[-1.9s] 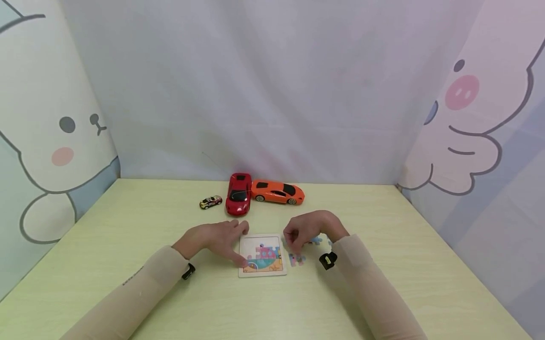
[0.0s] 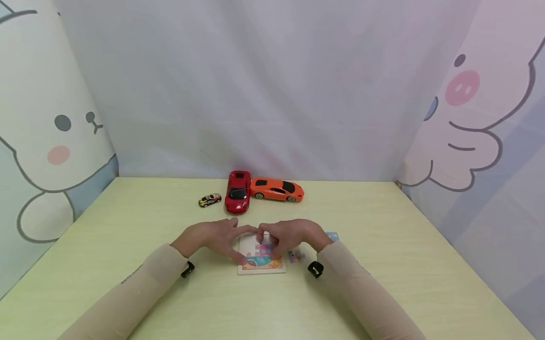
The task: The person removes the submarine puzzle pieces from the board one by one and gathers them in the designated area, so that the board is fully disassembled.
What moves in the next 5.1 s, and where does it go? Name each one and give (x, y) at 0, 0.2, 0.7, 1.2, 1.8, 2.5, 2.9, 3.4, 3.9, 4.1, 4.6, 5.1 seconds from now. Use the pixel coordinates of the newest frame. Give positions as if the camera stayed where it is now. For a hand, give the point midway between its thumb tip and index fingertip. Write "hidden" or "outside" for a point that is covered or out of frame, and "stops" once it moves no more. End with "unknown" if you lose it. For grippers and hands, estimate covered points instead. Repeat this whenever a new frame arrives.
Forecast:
pink puzzle piece with portholes: (262, 250) (262, 250) (263, 248) (265, 246) (271, 248) (292, 239) (304, 242) (313, 245) (317, 254) stops
right hand: (264, 253) (265, 253) (264, 250) (266, 245) (272, 242) (294, 230) (305, 236) (313, 243) (316, 250) stops

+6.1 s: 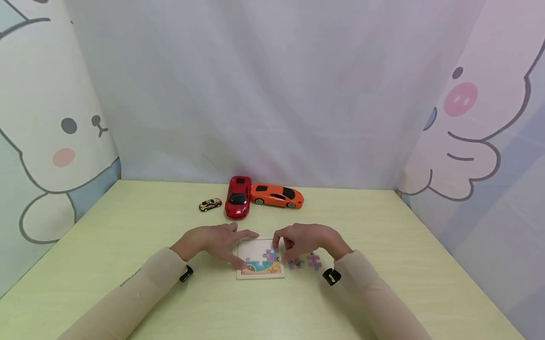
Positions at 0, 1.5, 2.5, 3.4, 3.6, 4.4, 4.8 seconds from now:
purple and blue puzzle piece: (272, 255) (271, 255) (273, 254) (281, 254) (286, 256) (297, 249) (314, 247)
right hand: (279, 259) (278, 263) (277, 259) (285, 252) (289, 253) (300, 247) (317, 249)

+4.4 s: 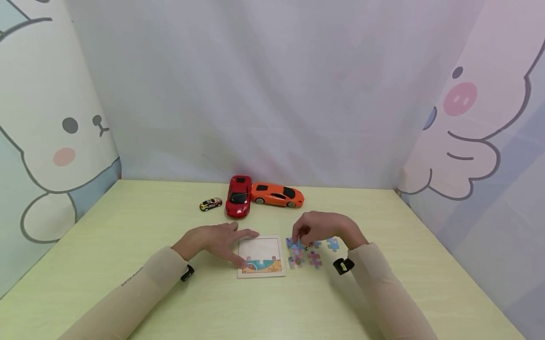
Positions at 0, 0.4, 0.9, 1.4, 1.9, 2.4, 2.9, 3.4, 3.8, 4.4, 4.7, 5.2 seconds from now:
purple and blue puzzle piece: (298, 248) (315, 246) (324, 249) (332, 256) (335, 258) stops
right hand: (301, 246) (318, 248) (328, 251) (336, 256) (337, 257) (339, 258) (345, 259) (341, 252) (336, 247) (310, 240) (294, 243) (269, 257)

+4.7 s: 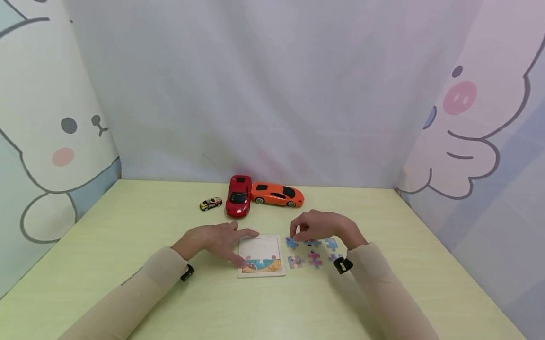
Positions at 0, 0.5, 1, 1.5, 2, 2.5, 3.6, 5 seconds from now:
orange and teal corner puzzle piece: (249, 266) (249, 266) (249, 266) (250, 265) (250, 264) (250, 264) (293, 279) (299, 285)
right hand: (294, 243) (269, 257) (252, 266) (250, 270) (251, 269) (250, 262) (294, 272) (288, 273)

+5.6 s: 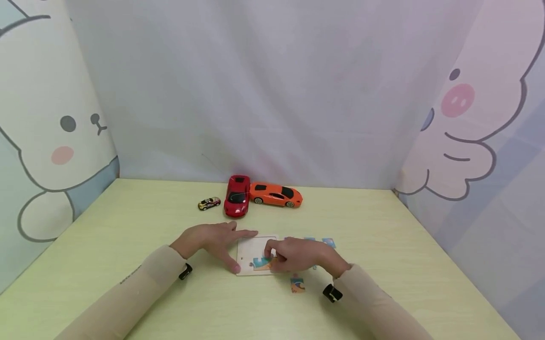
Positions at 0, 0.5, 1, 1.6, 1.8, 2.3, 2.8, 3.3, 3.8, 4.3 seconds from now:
teal edge puzzle piece: (260, 264) (259, 264) (259, 264) (260, 264) (261, 264) (274, 261) (287, 259) (299, 263) (310, 273) (316, 280)
right hand: (269, 270) (266, 271) (266, 269) (266, 265) (267, 265) (281, 259) (294, 256) (307, 261) (317, 272) (324, 277)

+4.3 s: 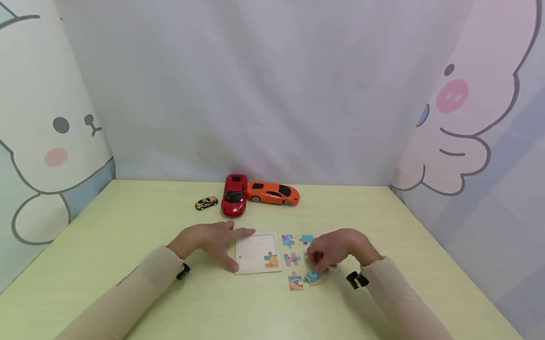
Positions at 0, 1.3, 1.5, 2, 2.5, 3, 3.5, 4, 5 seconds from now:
yellow starfish corner puzzle piece: (271, 261) (271, 261) (271, 261) (271, 261) (271, 261) (271, 261) (271, 260) (271, 262) (282, 259)
right hand: (322, 274) (312, 270) (304, 264) (282, 262) (274, 265) (272, 265) (272, 262) (273, 262) (286, 255)

